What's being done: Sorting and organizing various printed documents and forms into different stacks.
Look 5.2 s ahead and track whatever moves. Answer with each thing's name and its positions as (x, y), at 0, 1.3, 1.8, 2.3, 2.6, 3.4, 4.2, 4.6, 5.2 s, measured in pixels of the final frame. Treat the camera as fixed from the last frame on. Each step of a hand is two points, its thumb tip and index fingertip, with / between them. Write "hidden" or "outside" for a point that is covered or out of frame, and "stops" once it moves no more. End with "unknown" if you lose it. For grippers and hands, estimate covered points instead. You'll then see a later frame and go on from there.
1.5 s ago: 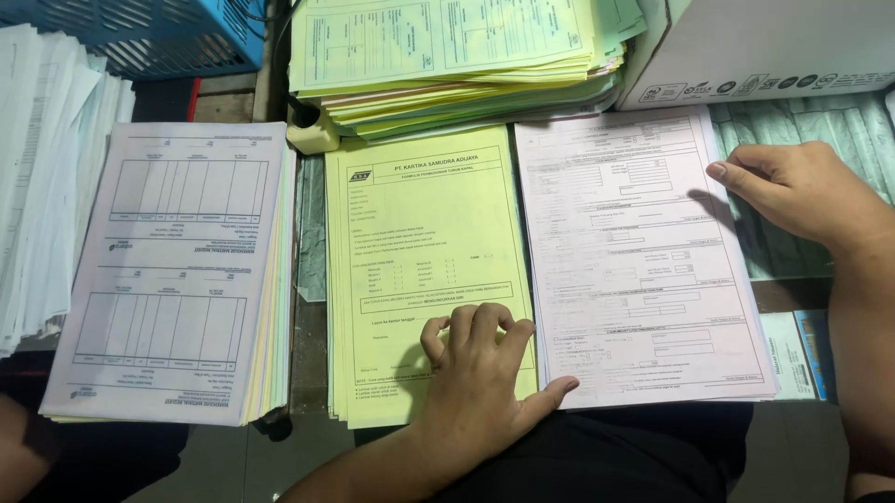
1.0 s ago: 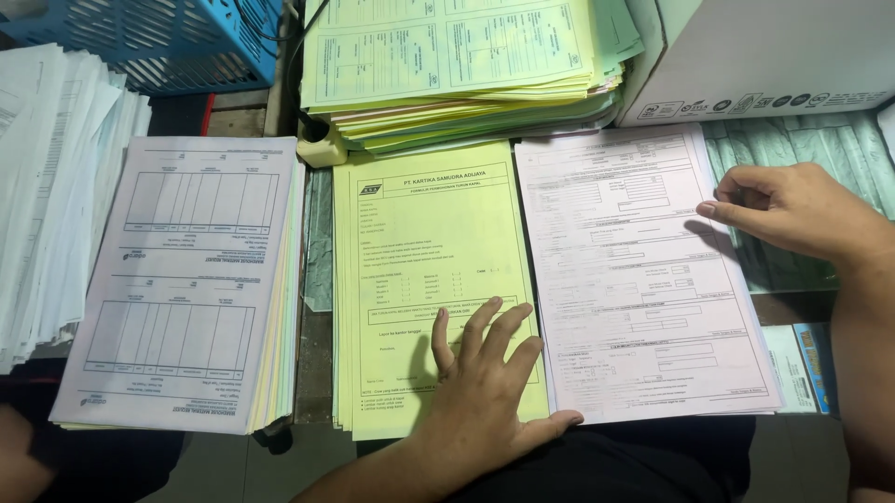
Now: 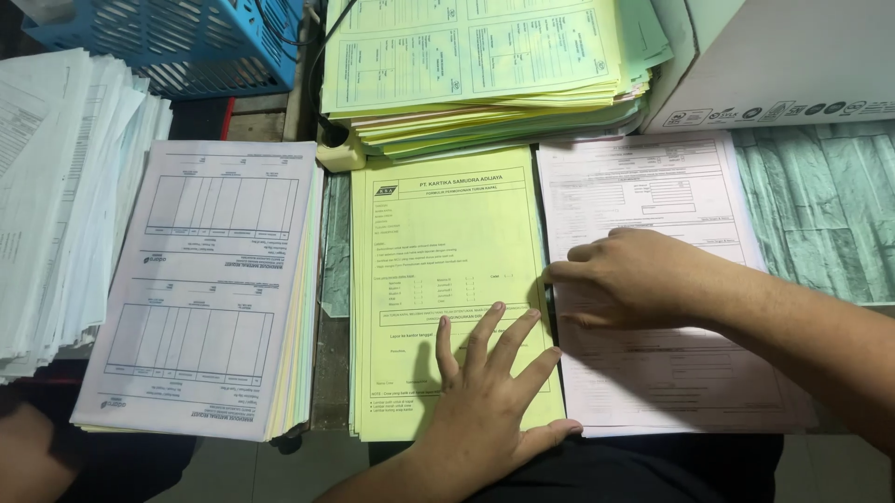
lilac warehouse receipt form: (204, 282) (204, 282) (203, 284) (231, 263) (435, 282) (541, 301) (660, 295) (662, 273) (661, 273)
left hand: (580, 430)/(554, 354) (439, 354)/(415, 283) (301, 308)/(270, 273) (309, 300)/(308, 275) (429, 340)/(456, 360) (474, 322)/(476, 312) (486, 358)/(490, 322) (477, 403)/(481, 347) (435, 355)/(431, 308)
right hand: (571, 323)/(552, 281) (780, 180)/(772, 157) (744, 191)/(738, 176) (757, 183)/(751, 168) (737, 206)/(712, 189) (662, 258)/(630, 227) (734, 250)/(730, 203) (742, 238)/(753, 198) (741, 216)/(744, 214)

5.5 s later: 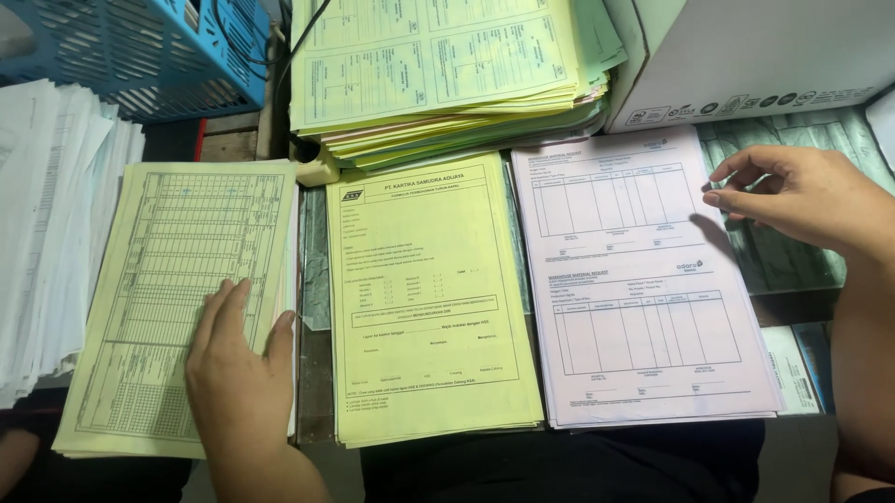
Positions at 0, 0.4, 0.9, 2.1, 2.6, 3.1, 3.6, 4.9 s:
yellow form with dense grid: (187, 300) (188, 302) (195, 294) (420, 299) (427, 294) (426, 298) (423, 293) (430, 290)
pink form with small boxes: hidden hidden (196, 300) (196, 300) (196, 300) (196, 300) (196, 300) (510, 279)
left hand: (287, 318)/(245, 283) (267, 313)/(265, 294) (265, 309)/(270, 286) (356, 321)/(344, 292) (353, 324)/(336, 280) (379, 335)/(362, 308) (378, 330)/(352, 296) (495, 366)/(490, 386)
right hand: (708, 197)/(710, 192) (716, 194)/(720, 178) (719, 193)/(720, 175) (713, 194)/(713, 183) (710, 198)/(712, 185) (709, 200)/(710, 182) (710, 201)/(710, 181) (684, 198)/(593, 184)

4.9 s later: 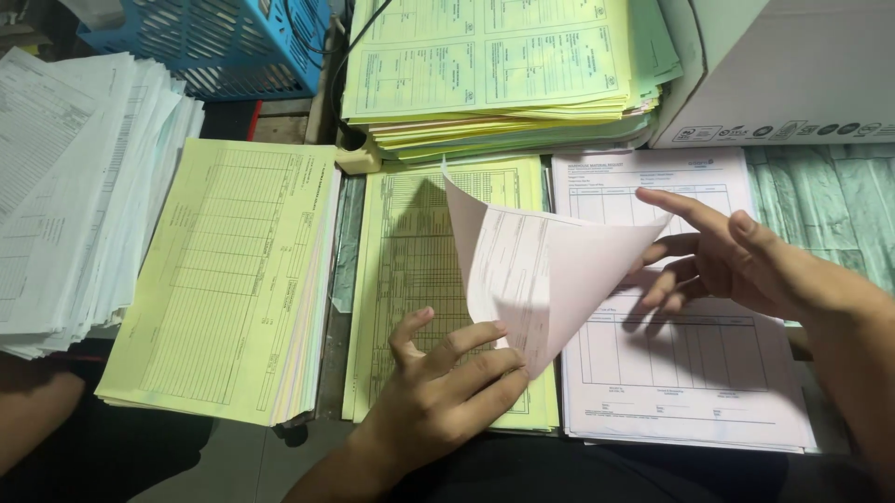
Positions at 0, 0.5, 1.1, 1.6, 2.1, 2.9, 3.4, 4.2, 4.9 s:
pink form with small boxes: (545, 279) (619, 279) (669, 299) (668, 284) stops
pale yellow lined form: (227, 275) (227, 275) (227, 275) (227, 275) (227, 275) (227, 275) (245, 274) (431, 273) (462, 286)
left hand: (522, 363)/(515, 381) (474, 338)/(487, 341) (422, 322)/(419, 307) (417, 312)/(420, 296) (418, 313)/(421, 295) (370, 302)/(362, 285) (317, 290)/(315, 267) (433, 360)/(441, 356) (395, 343)/(412, 335)
right hand: (733, 216)/(636, 196) (781, 303)/(725, 254) (859, 427)/(798, 388) (785, 404)/(728, 378) (790, 396)/(727, 363) (766, 368)/(734, 292) (782, 226)/(771, 202) (782, 232)/(770, 199) (780, 235)/(767, 202)

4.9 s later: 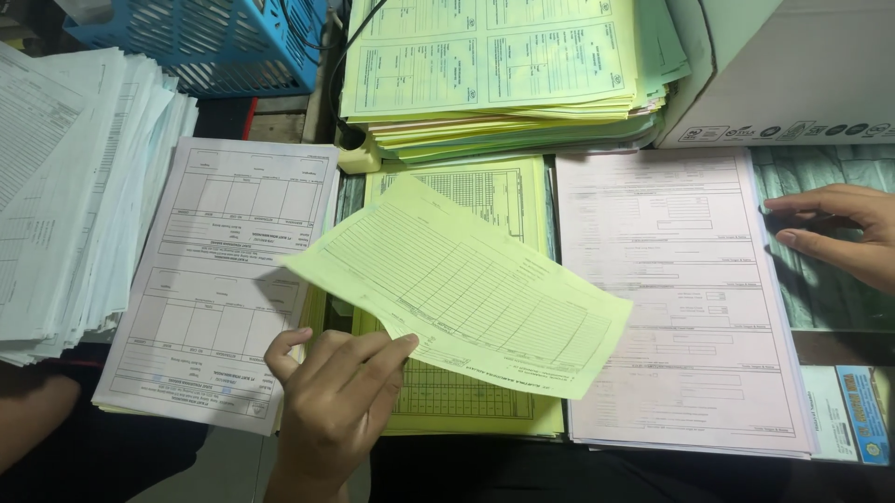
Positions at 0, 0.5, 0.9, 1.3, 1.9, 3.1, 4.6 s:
pale pink form with two tables: (225, 277) (225, 277) (225, 277) (225, 277) (225, 277) (244, 264) (600, 381)
yellow stock issue form with black logo: hidden hidden hidden hidden hidden (344, 204) (252, 275)
left hand: (393, 349)/(411, 341) (388, 322)/(386, 290) (378, 318)/(355, 271) (395, 331)/(366, 276) (426, 328)/(388, 265) (325, 301)/(306, 283) (542, 474)/(563, 478)
right hand: (782, 236)/(769, 202) (781, 238)/(769, 203) (781, 240)/(770, 204) (781, 241)/(770, 205) (763, 239)/(756, 201) (762, 239)/(751, 204) (764, 265)/(669, 303)

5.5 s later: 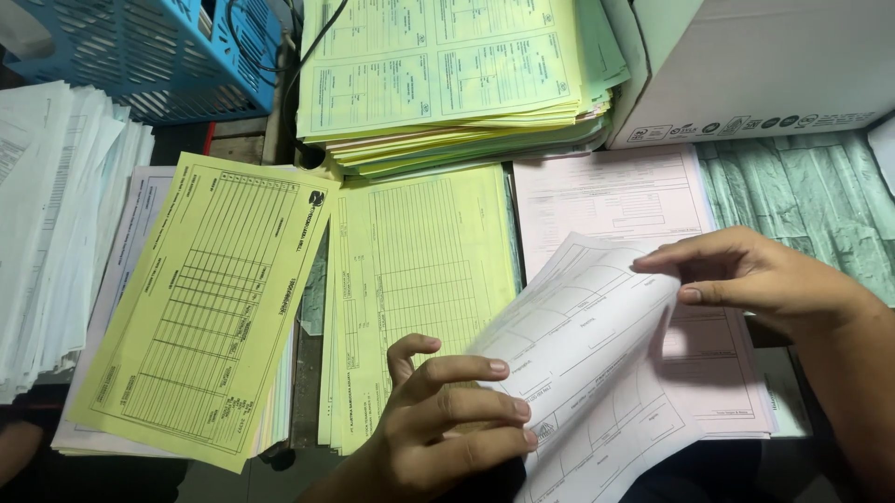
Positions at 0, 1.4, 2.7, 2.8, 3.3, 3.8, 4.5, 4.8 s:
pale pink form with two tables: (587, 356) (633, 282) (625, 288) stops
yellow stock issue form with black logo: (210, 305) (210, 305) (195, 300) (233, 277) (439, 340) (421, 309) (422, 304) (409, 305)
left hand: (511, 444)/(531, 446) (389, 323)/(387, 303) (277, 322)/(282, 297) (311, 328)/(315, 301) (351, 364)/(368, 337) (355, 336)/(342, 310) (367, 330)/(348, 297) (365, 329)/(350, 294)
right hand: (677, 299)/(636, 257) (701, 243)/(691, 222) (702, 223)/(700, 211) stops

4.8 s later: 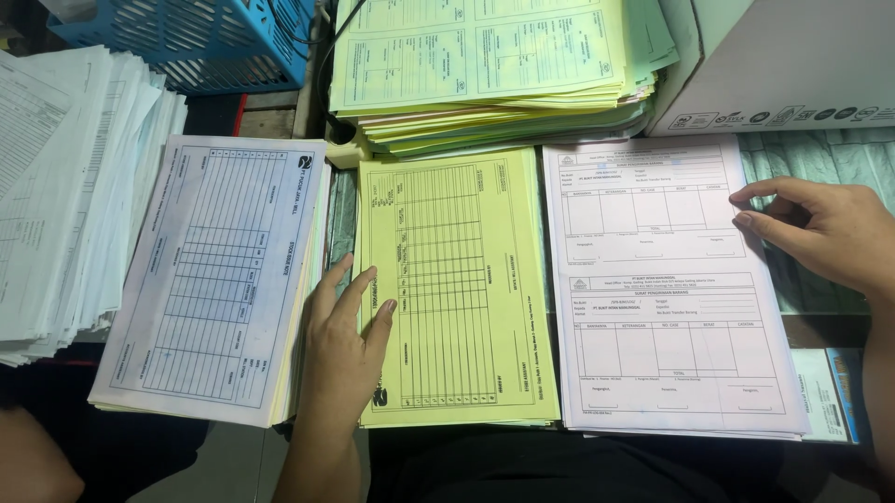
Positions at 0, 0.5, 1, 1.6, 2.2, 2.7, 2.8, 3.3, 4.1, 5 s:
lilac stock issue form with black logo: (217, 271) (216, 272) (224, 261) (555, 284) (552, 326) (588, 341) (642, 318) (666, 282) (673, 282) (674, 285)
left hand: (390, 305)/(377, 270) (301, 301)/(281, 272) (302, 300)/(294, 271) (491, 346)/(479, 370) (492, 359)/(503, 364) (515, 372)/(523, 372) (502, 352)/(516, 348) (403, 319)/(390, 278) (389, 310)/(378, 265) (365, 298)/(361, 262)
right hand: (743, 219)/(738, 205) (740, 219)/(736, 200) (742, 220)/(739, 199) (721, 242)/(647, 202) (675, 257)/(643, 213) (677, 294)/(642, 215) (686, 287)/(661, 205) (739, 264)/(731, 217) (742, 256)/(732, 213) (743, 255)/(731, 211)

